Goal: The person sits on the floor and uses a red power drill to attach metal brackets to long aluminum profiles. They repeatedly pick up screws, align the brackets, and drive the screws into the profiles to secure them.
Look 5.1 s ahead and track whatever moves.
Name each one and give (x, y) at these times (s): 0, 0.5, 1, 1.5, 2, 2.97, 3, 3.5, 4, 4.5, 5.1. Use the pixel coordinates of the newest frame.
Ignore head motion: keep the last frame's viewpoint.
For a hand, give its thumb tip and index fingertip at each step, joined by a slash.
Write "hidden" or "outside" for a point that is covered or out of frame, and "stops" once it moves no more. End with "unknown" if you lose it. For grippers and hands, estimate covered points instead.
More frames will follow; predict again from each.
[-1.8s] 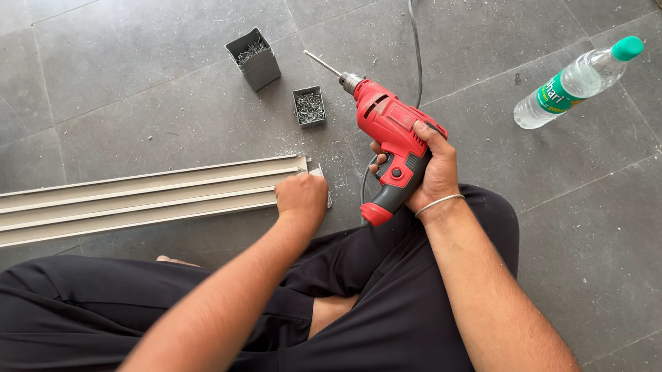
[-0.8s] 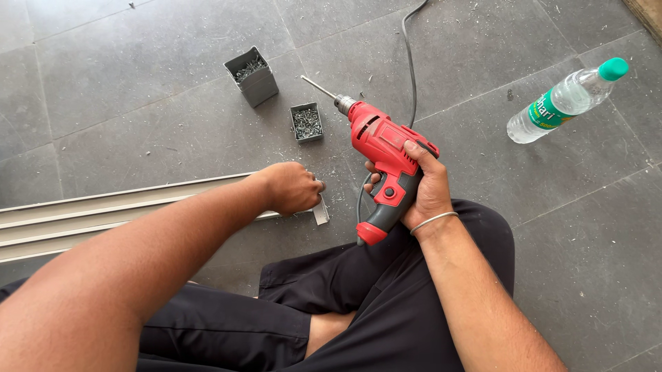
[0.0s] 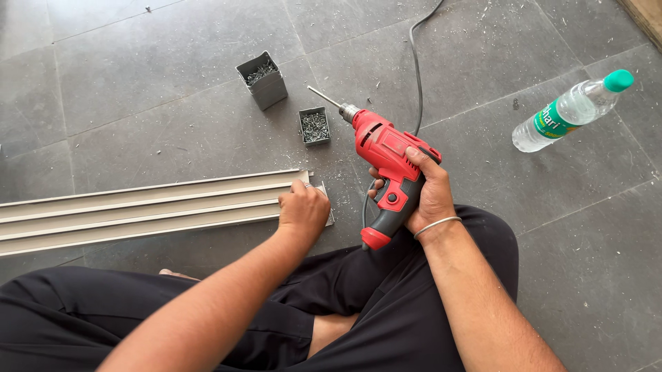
long ribbed aluminum profile: (155, 212) (147, 211) (142, 213) (139, 212) (128, 214) (130, 212) (130, 213) (126, 214) stops

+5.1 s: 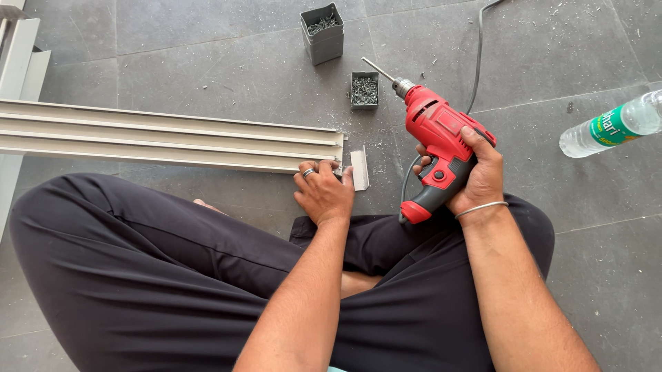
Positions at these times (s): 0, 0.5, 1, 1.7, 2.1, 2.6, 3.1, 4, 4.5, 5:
red power drill: (443, 133) (442, 133) (441, 133) (442, 133) (441, 134) (441, 136) (458, 134) stops
long ribbed aluminum profile: (171, 137) (173, 137) (176, 138) (178, 138) (176, 137) (163, 138) (165, 134) (197, 146) (212, 136) (212, 136)
small metal angle bracket: (360, 169) (360, 169) (360, 169) (360, 169) (360, 169) (360, 169) (360, 169) (376, 180) (403, 163) (405, 134)
left hand: (349, 173)/(331, 170) (344, 172)/(330, 174) (345, 172)/(333, 172) (343, 169)/(332, 167) (341, 172)/(331, 166) (336, 165)/(323, 163) (351, 185)/(350, 128) (378, 210)/(371, 154) (386, 165)/(414, 155) (381, 182)/(382, 122)
right hand: (467, 127)/(439, 121) (467, 127)/(439, 123) (466, 128)/(438, 122) (467, 128)/(438, 123) (465, 127)/(437, 123) (467, 127)/(436, 122) (486, 132)/(455, 123) (482, 136)/(454, 129) (486, 135)/(453, 130) (488, 134)/(456, 128)

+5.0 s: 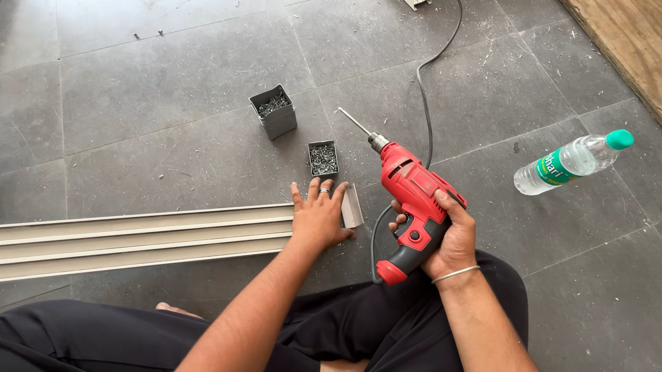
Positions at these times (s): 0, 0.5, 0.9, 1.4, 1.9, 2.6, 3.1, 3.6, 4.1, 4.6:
red power drill: (417, 194) (416, 196) (416, 196) (411, 201) (404, 205) (404, 210) (421, 194) (437, 188) (433, 190) (432, 195)
small metal angle bracket: (352, 206) (352, 206) (352, 206) (352, 206) (352, 206) (352, 206) (352, 206) (356, 216) (328, 231) (325, 227)
small screw: hidden hidden hidden hidden (271, 102) (273, 98) (300, 50) (342, 40) (332, 55) (326, 71)
left hand: (352, 239)/(344, 180) (321, 169)/(321, 157) (326, 166)/(321, 166) (284, 119)/(287, 113) (262, 98)/(272, 96) (266, 97)/(277, 97) (326, 144)/(328, 130) (336, 214)/(356, 200) (330, 215)/(338, 222) (318, 217)/(335, 220)
right hand: (441, 191)/(412, 183) (440, 192)/(412, 185) (440, 192)/(412, 187) (439, 199)/(402, 189) (433, 204)/(392, 195) (430, 218)/(397, 202) (458, 200)/(416, 178) (476, 197)/(432, 178) (470, 199)/(431, 174) (468, 199)/(433, 179)

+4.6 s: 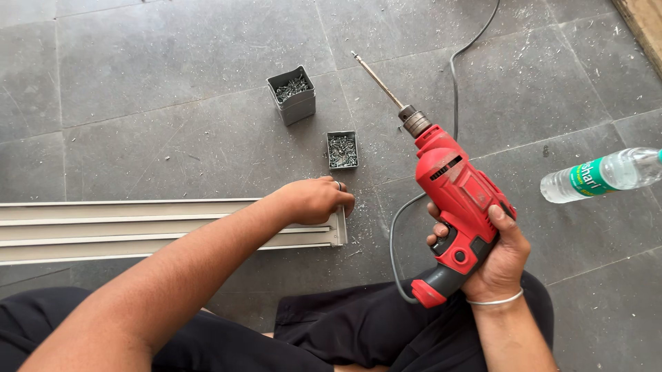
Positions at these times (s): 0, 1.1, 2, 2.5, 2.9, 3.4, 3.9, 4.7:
small screw: (354, 54) (347, 81) (345, 82) (344, 84) (344, 84) (344, 85) stops
left hand: (328, 208)/(346, 213) (339, 215)/(355, 216) (340, 211)/(354, 214) (334, 212)/(355, 215) (334, 212)/(356, 217) (332, 209)/(355, 211) (350, 204)/(360, 209) (350, 208)/(357, 216)

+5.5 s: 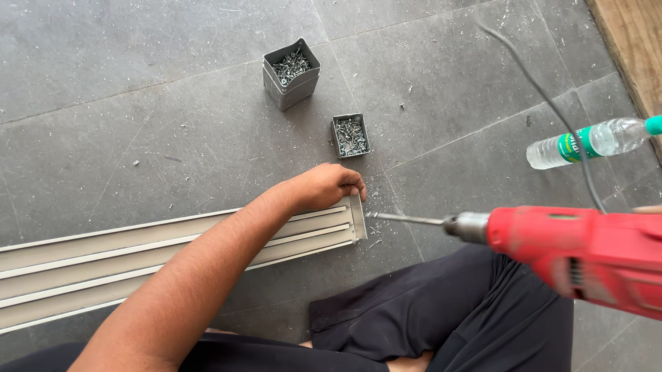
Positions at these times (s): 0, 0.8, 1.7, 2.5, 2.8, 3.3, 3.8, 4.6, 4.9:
red power drill: (579, 251) (541, 244) (537, 240) (491, 255) (487, 255) (482, 252) stops
small screw: (369, 214) (361, 230) (359, 231) (355, 233) stops
right hand: (563, 279)/(527, 216) (588, 289)/(542, 214) (599, 293)/(544, 212) (540, 316)/(479, 210) (535, 313)/(472, 210) (525, 312)/(468, 214) (527, 311)/(466, 214) (544, 303)/(459, 211) (548, 302)/(455, 219)

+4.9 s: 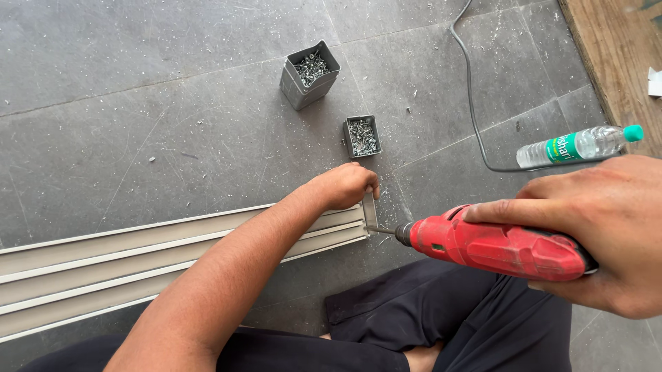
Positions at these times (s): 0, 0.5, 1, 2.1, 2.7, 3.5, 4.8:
red power drill: (492, 244) (489, 246) (495, 247) (491, 248) (470, 233) (489, 170) (452, 173)
long ribbed aluminum profile: (178, 258) (178, 258) (175, 264) (170, 263) (155, 262) (171, 277) (171, 277)
left hand: (363, 188)/(374, 196) (360, 192)/(374, 196) (369, 222)/(373, 215) (368, 215)/(376, 209) (315, 239)/(329, 172) (343, 191)/(331, 154) (269, 141)/(262, 131)
right hand: (554, 288)/(467, 216) (546, 284)/(466, 215) (552, 280)/(472, 216) (539, 262)/(457, 234) (522, 264)/(441, 209) (527, 171)/(487, 152) (484, 176)/(441, 164)

